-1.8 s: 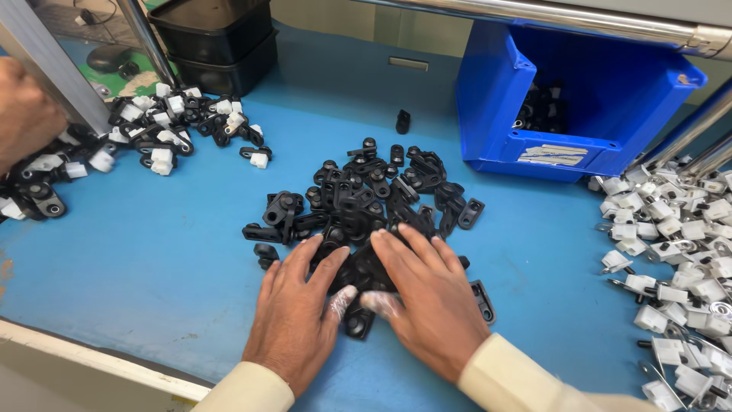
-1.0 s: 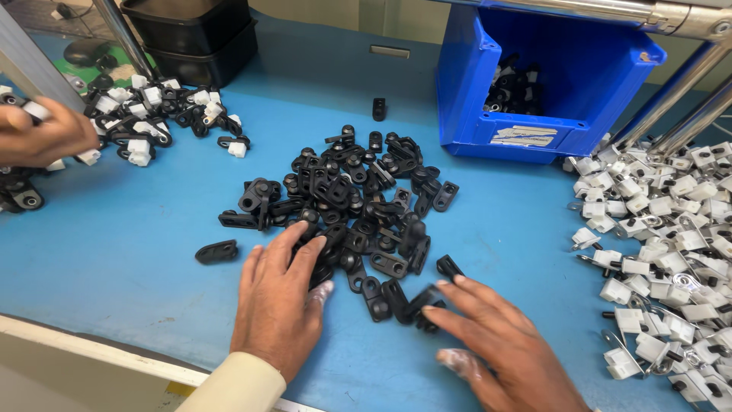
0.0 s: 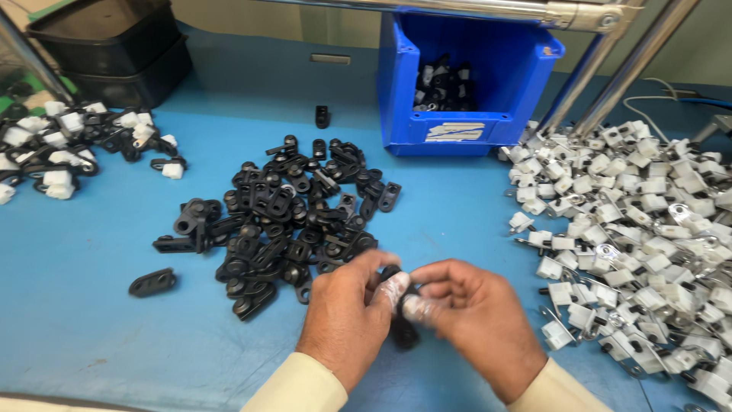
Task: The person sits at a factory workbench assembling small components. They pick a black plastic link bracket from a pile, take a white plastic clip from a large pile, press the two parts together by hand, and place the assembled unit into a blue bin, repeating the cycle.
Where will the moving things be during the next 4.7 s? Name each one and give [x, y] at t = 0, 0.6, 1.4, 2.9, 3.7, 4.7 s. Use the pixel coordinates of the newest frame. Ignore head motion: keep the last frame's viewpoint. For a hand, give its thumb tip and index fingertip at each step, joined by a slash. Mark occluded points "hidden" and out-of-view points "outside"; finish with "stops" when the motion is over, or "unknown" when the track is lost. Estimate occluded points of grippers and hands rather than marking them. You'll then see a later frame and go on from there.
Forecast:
black plastic link bracket: [391, 278] [424, 328] [431, 324] [452, 309] [447, 321] [485, 334]
white plastic clip with metal tab: [522, 223] [521, 222] [474, 243] [495, 280] [467, 306] [496, 314]
left hand: [399, 282]/[396, 256] [429, 336]/[435, 312] [431, 327]/[418, 305] [445, 293]/[431, 294] [431, 310]/[425, 316] [478, 323]/[455, 325]
right hand: [416, 307]/[413, 286] [515, 220]/[509, 207] [466, 249]/[465, 230] [486, 286]/[487, 268] [462, 317]/[465, 287] [489, 317]/[477, 295]

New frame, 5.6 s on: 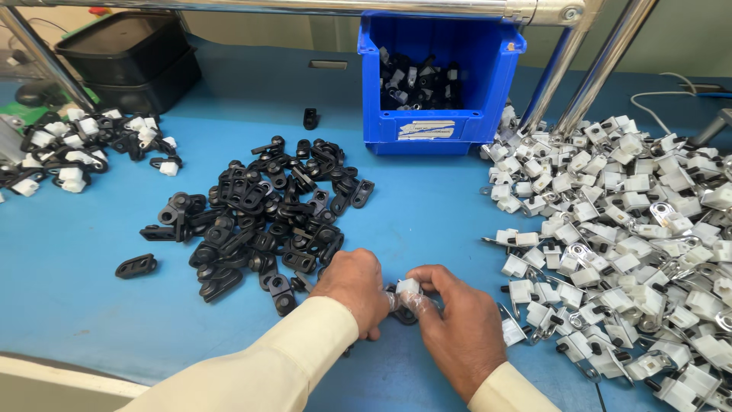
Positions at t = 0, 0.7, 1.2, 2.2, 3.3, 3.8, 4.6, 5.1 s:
black plastic link bracket: [404, 311] [366, 289] [367, 297] [368, 296] [369, 296] [363, 274] [368, 279] [365, 271]
white plastic clip with metal tab: [408, 291] [370, 281] [369, 283] [371, 272] [374, 276] [371, 264] [380, 271] [375, 266]
left hand: [382, 304]/[371, 302] [354, 283]/[353, 298] [353, 274]/[352, 286] [373, 285]/[358, 305] [348, 284]/[356, 284] [374, 280]/[369, 258] [363, 301]/[373, 249] [381, 303]/[378, 257]
right hand: [407, 295]/[413, 273] [381, 292]/[374, 268] [380, 290]/[370, 270] [381, 281]/[367, 259] [379, 281]/[369, 258] [379, 271]/[369, 243] [381, 267]/[383, 267] [368, 266]/[376, 259]

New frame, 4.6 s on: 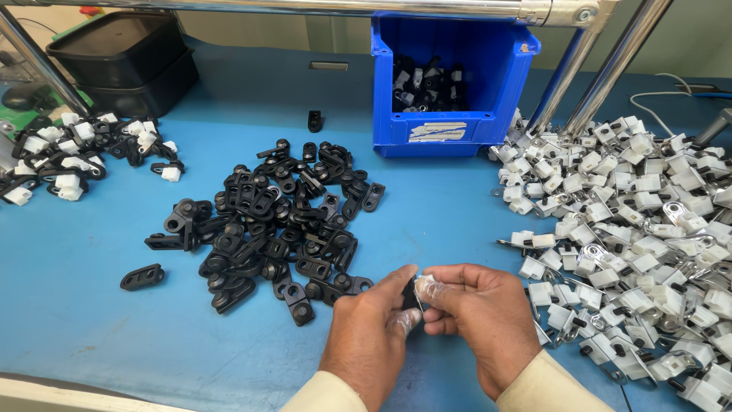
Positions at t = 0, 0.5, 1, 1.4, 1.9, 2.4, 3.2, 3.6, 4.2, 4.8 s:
black plastic link bracket: [411, 295] [408, 287] [412, 296] [416, 292] [413, 268] [402, 263] [427, 251] [418, 260] [423, 276] [417, 273]
white plastic clip with metal tab: [423, 286] [418, 282] [408, 284] [412, 286] [412, 265] [397, 260] [427, 245] [418, 255] [427, 274] [420, 272]
left hand: [408, 319]/[414, 264] [428, 321]/[419, 272] [416, 299]/[408, 268] [417, 300]/[411, 269] [421, 276]/[408, 252] [413, 264]/[391, 253] [417, 250]/[419, 254] [412, 262]/[412, 266] [425, 280]/[420, 287] [426, 276]/[413, 285]
right hand: [425, 283]/[424, 282] [413, 282]/[418, 274] [426, 289]/[424, 294] [434, 285]/[427, 285] [434, 265]/[425, 274] [431, 262]/[422, 273] [443, 253]/[435, 261] [448, 258]/[430, 268] [449, 254]/[438, 271] [438, 260]/[430, 278]

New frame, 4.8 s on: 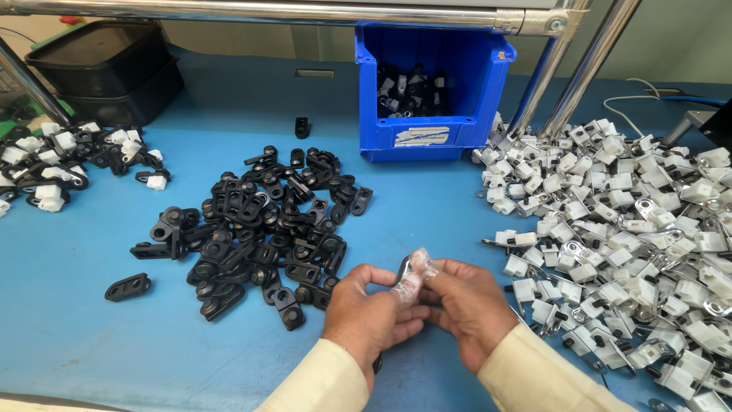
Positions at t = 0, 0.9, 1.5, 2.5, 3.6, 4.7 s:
black plastic link bracket: [405, 272] [407, 251] [419, 259] [426, 272] hidden hidden
white plastic clip with metal tab: [408, 271] [407, 248] [420, 257] [426, 272] hidden hidden
black plastic link bracket: [377, 363] [377, 363] [377, 363] [377, 363] [377, 363] [384, 334]
white plastic clip with metal tab: hidden hidden hidden hidden [504, 265] [448, 311]
left hand: [414, 274]/[402, 284] [407, 257]/[403, 264] [418, 260]/[409, 275] [436, 301]/[408, 257] [300, 292]/[297, 275] [403, 354]/[377, 318]
right hand: [425, 259]/[418, 277] [424, 282]/[416, 256] [439, 253]/[429, 256] [450, 266]/[439, 257] [505, 251]/[500, 245] [440, 322]/[442, 291]

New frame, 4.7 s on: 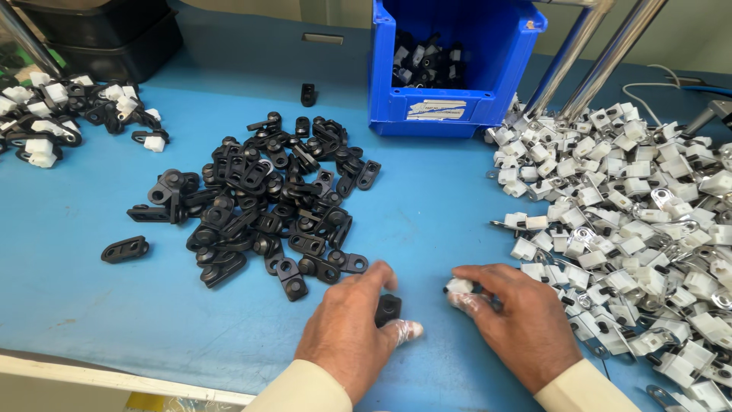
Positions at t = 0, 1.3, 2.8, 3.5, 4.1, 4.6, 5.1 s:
black plastic link bracket: [388, 309] [423, 308] [420, 299] [420, 274] [418, 282] stops
white plastic clip with metal tab: [460, 288] [435, 286] [429, 273] [440, 263] [424, 276] [426, 279] [425, 282]
left hand: [415, 329]/[389, 292] [405, 309]/[394, 306] [423, 286]/[414, 305] [434, 282]/[427, 254] [431, 290]/[420, 262] [431, 291]/[421, 267] [440, 290]/[426, 268]
right hand: [452, 300]/[455, 268] [439, 298]/[441, 265] [436, 279]/[422, 261] [448, 270]/[437, 248] [442, 260]/[441, 280] [444, 271]/[437, 278] [443, 286]/[437, 290]

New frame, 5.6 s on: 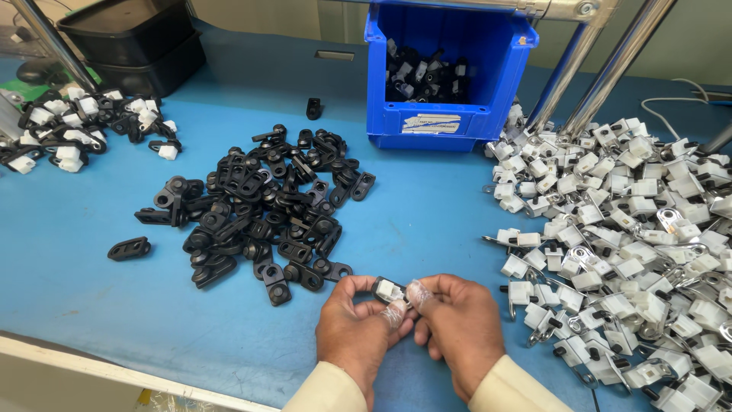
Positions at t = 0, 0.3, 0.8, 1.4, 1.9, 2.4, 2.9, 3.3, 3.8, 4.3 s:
black plastic link bracket: [389, 292] [412, 306] [408, 282] [402, 289] [418, 304] [425, 305] [419, 305] [411, 303] [427, 109] hidden
white plastic clip with metal tab: [388, 291] [410, 305] [408, 278] [402, 284] [420, 300] [427, 303] [420, 300] [411, 303] [423, 107] hidden
left hand: [399, 302]/[383, 288] [399, 311]/[395, 299] [399, 296]/[406, 293] [401, 292]/[401, 298] [424, 311]/[415, 315] [429, 311]/[417, 318] [412, 302]/[411, 310] [416, 326]/[397, 307] [369, 335]/[370, 317] [318, 286]/[324, 250]
right hand: [412, 291]/[408, 298] [419, 288]/[417, 294] [416, 284]/[411, 290] [419, 293]/[406, 294] [427, 280]/[419, 297] [432, 271]/[428, 291] [434, 304]/[424, 267] [430, 287]/[421, 284] [468, 145]/[465, 132] [518, 234]/[522, 220]

